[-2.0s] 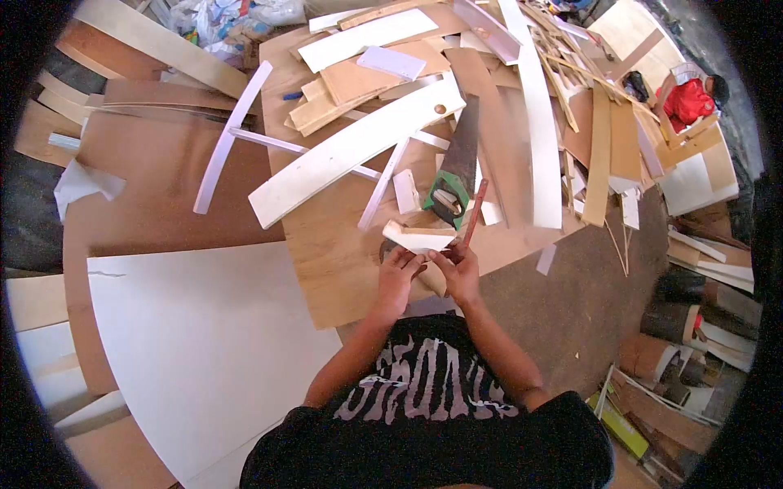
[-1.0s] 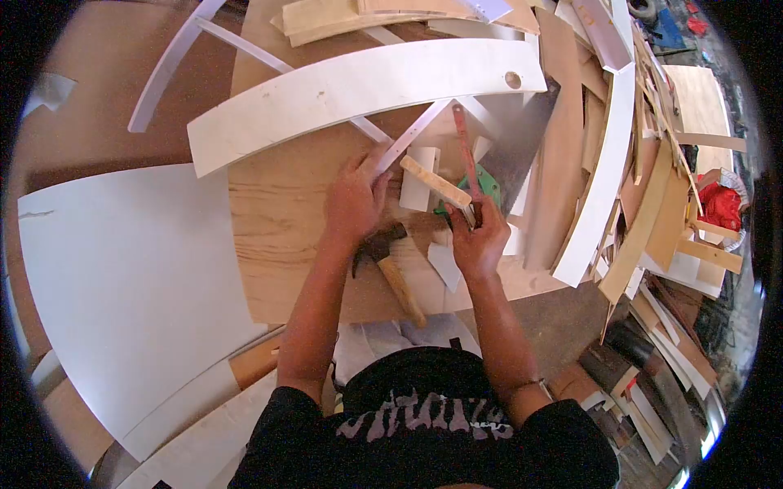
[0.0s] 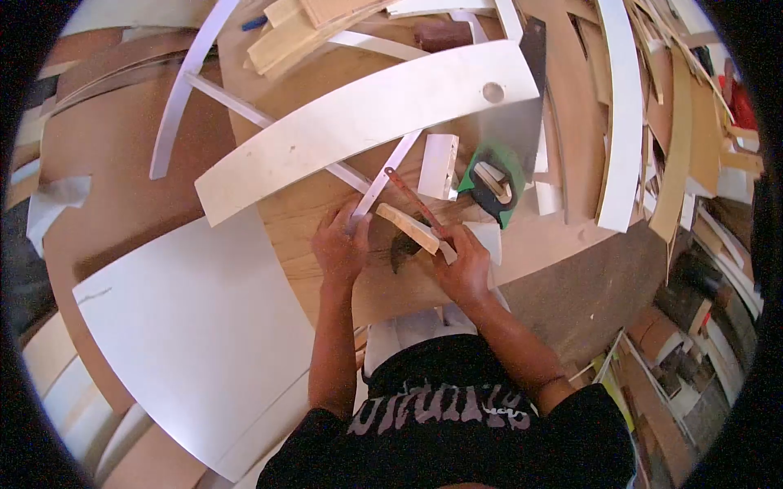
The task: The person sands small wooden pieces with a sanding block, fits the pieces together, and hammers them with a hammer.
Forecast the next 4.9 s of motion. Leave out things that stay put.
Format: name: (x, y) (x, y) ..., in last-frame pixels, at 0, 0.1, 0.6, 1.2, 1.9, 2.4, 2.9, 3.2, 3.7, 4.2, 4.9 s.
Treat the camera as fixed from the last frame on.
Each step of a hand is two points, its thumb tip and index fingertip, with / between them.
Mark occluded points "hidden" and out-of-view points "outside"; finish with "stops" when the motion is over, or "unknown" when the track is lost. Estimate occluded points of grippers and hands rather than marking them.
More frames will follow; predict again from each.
triangular wooden piece: (410, 229) (408, 223) (411, 224) (411, 227) (443, 238) (447, 246) (454, 249) (379, 284) (336, 265) (339, 246) (349, 356)
red hacksaw blade: (416, 203) (419, 196) (446, 202) (444, 195) (475, 207) (510, 216) (527, 208) (539, 227) (532, 224) stops
sandpaper-wrapped sanding block: (443, 35) (443, 35) (443, 35) (443, 35) (443, 35) (443, 35) (443, 35) (443, 35) (443, 35) (439, 4) (433, 345)
left hand: (363, 218)/(354, 200) (366, 218)/(355, 200) (371, 214)/(366, 196) (369, 211)/(366, 196) (366, 287)/(356, 267) (402, 286)/(389, 255) (447, 269)/(444, 236) (403, 305)/(375, 278) (371, 284)/(317, 259) (330, 249)/(327, 231) (319, 349)/(328, 325)
right hand: (436, 249)/(442, 232) (430, 249)/(440, 234) (427, 248)/(437, 233) (428, 247)/(444, 242) (464, 246)/(477, 234) (504, 248)/(510, 234) (533, 235)/(539, 216) (520, 217)/(528, 200) (455, 18)/(463, 1) (445, 28)/(460, 8) (414, 382)/(425, 303)

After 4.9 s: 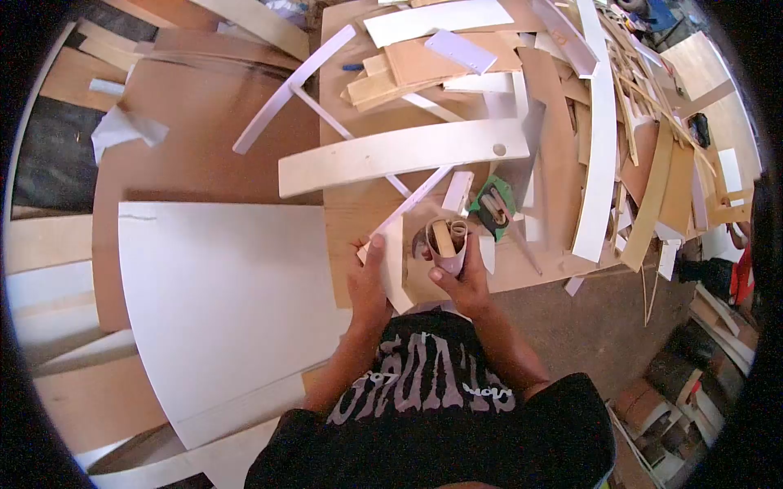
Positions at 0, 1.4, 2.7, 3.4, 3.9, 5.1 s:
triangular wooden piece: (390, 259) (310, 336) (517, 377) (573, 370) (572, 363) (393, 350)
sandpaper-wrapped sanding block: (447, 242) (321, 318) (556, 362) (605, 347) (600, 346) (480, 302)
left hand: (380, 237)/(382, 239) (310, 293)/(324, 298) (526, 334)/(520, 334) (579, 360)/(570, 351) (576, 352)/(567, 339) (387, 317)/(389, 307)
right hand: (432, 266)/(444, 225) (300, 335)/(329, 304) (553, 391)/(579, 343) (626, 358)/(629, 317) (623, 356)/(622, 310) (473, 320)/(482, 288)

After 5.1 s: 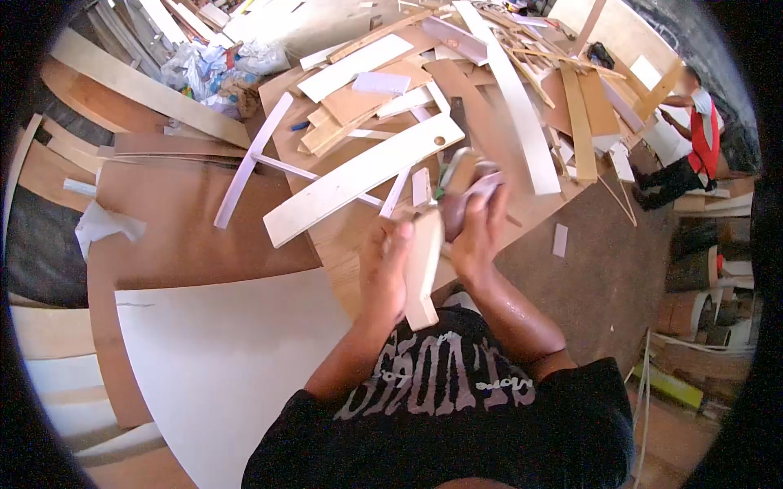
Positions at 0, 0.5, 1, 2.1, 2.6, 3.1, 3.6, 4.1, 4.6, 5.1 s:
triangular wooden piece: (422, 267) (405, 276) (425, 289) (543, 246) (526, 253) (497, 261) (411, 278) (387, 284) (407, 287) (403, 282)
sandpaper-wrapped sanding block: (466, 191) (448, 210) (452, 246) (564, 205) (544, 208) (514, 210) (428, 224) (404, 237) (436, 229) (439, 217)
left hand: (404, 226)/(403, 230) (392, 226)/(398, 232) (419, 211)/(424, 225) (530, 188)/(526, 199) (504, 199)/(505, 209) (464, 203)/(465, 218) (378, 218)/(385, 233) (368, 228)/(372, 235) (397, 242)/(399, 255) (382, 242)/(388, 255)
right hand: (465, 192)/(461, 181) (437, 224)/(450, 202) (449, 261)/(467, 219) (573, 203)/(566, 183) (556, 196)/(544, 181) (523, 211)/(510, 189) (440, 221)/(432, 203) (414, 227)/(416, 219) (434, 228)/(441, 216) (440, 215)/(444, 204)

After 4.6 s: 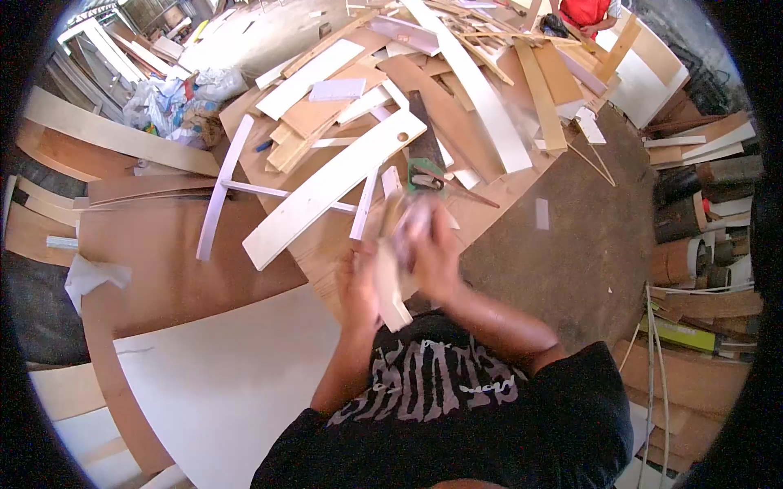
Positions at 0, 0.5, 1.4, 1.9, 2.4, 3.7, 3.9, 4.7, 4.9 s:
triangular wooden piece: (389, 287) (383, 283) (411, 232) (460, 198) (470, 181) (366, 307) (360, 315) (358, 335) (376, 325)
sandpaper-wrapped sanding block: (407, 225) (407, 212) (421, 164) (458, 146) (470, 129) (363, 258) (365, 269) (357, 286) (380, 261)
left hand: (371, 245)/(375, 257) (354, 248)/(363, 259) (371, 186)/(385, 196) (415, 153)/(424, 161) (430, 141)/(436, 149) (331, 250)/(342, 256) (335, 256)/(342, 268) (332, 274)/(342, 278) (347, 279)/(352, 282)
right hand: (404, 225)/(410, 212) (406, 210)/(409, 198) (420, 165)/(418, 151) (458, 129)/(453, 126) (468, 118)/(463, 113) (367, 247)/(373, 219) (363, 261)/(372, 239) (367, 263)/(372, 244) (380, 263)/(383, 241)

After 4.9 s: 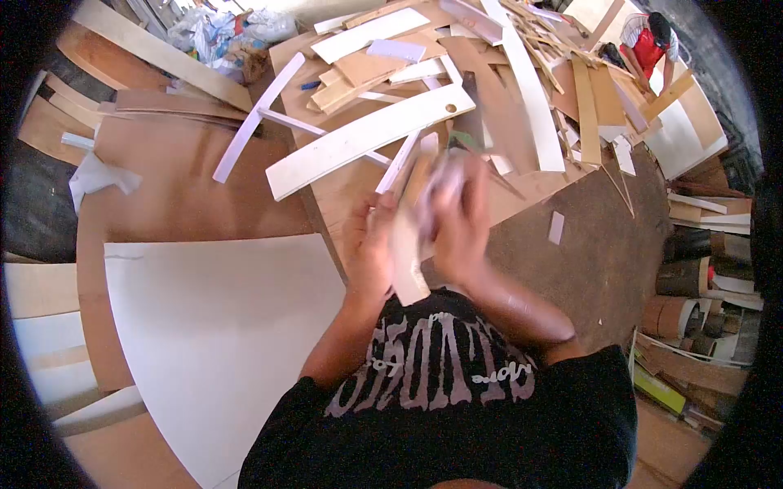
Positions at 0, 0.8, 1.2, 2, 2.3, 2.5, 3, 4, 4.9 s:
triangular wooden piece: (407, 257) (510, 369) (512, 422) (501, 395) (495, 328) (499, 279) (505, 216) (573, 155) (539, 139)
sandpaper-wrapped sanding block: (434, 186) (582, 345) (562, 414) (530, 395) (525, 311) (539, 227) (520, 167) (587, 130) (569, 134)
left hand: (392, 200)/(393, 207) (507, 335)/(506, 343) (519, 401)/(522, 397) (516, 345)/(516, 346) (507, 263)/(511, 274) (499, 214)/(505, 228) (499, 148)/(497, 148) (553, 104)/(556, 114) (521, 110)/(520, 115)
right hand: (436, 186)/(441, 169) (599, 345)/(580, 320) (567, 421)/(573, 388) (522, 399)/(548, 366) (510, 326)/(534, 285) (525, 241)/(551, 197) (515, 172)/(515, 139) (584, 127)/(577, 106) (575, 129)/(559, 113)

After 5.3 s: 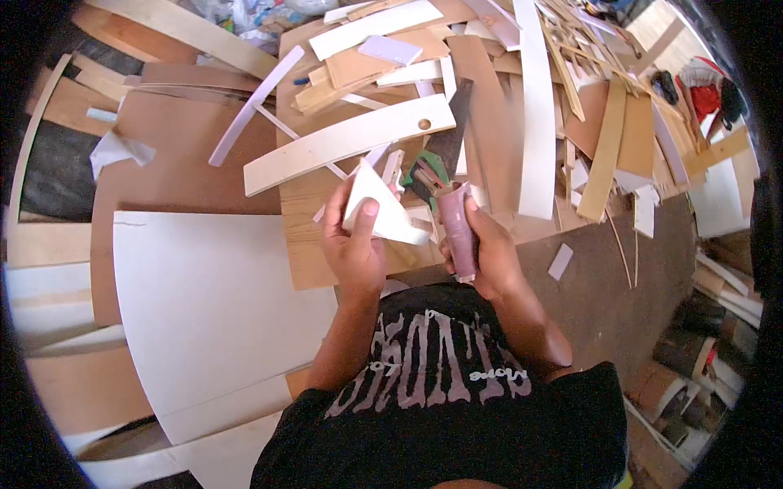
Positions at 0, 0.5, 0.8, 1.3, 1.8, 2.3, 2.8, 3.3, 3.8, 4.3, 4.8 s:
triangular wooden piece: (380, 210) (346, 270) (339, 302) (333, 305) (352, 298) (405, 295) (462, 290) (482, 292) (459, 288) (425, 273) (386, 281)
sandpaper-wrapped sanding block: (458, 230) (402, 264) (354, 271) (320, 255) (333, 241) (400, 225) (482, 218) (516, 225) (505, 221) (518, 199) (384, 220)
left hand: (370, 202)/(362, 177) (319, 265)/(349, 239) (345, 261)/(358, 275) (326, 266)/(338, 274) (340, 256)/(359, 251) (394, 240)/(409, 236) (451, 249)/(455, 248) (479, 244)/(476, 243) (454, 246)/(459, 250) (413, 230)/(431, 257) (386, 251)/(388, 248)
right hand: (473, 199)/(445, 211) (402, 248)/(413, 228) (356, 278)/(367, 245) (321, 263)/(332, 228) (338, 249)/(345, 213) (408, 229)/(414, 194) (490, 219)/(493, 182) (523, 229)/(521, 191) (508, 226)/(508, 188) (522, 190)/(519, 163) (396, 219)/(393, 194)

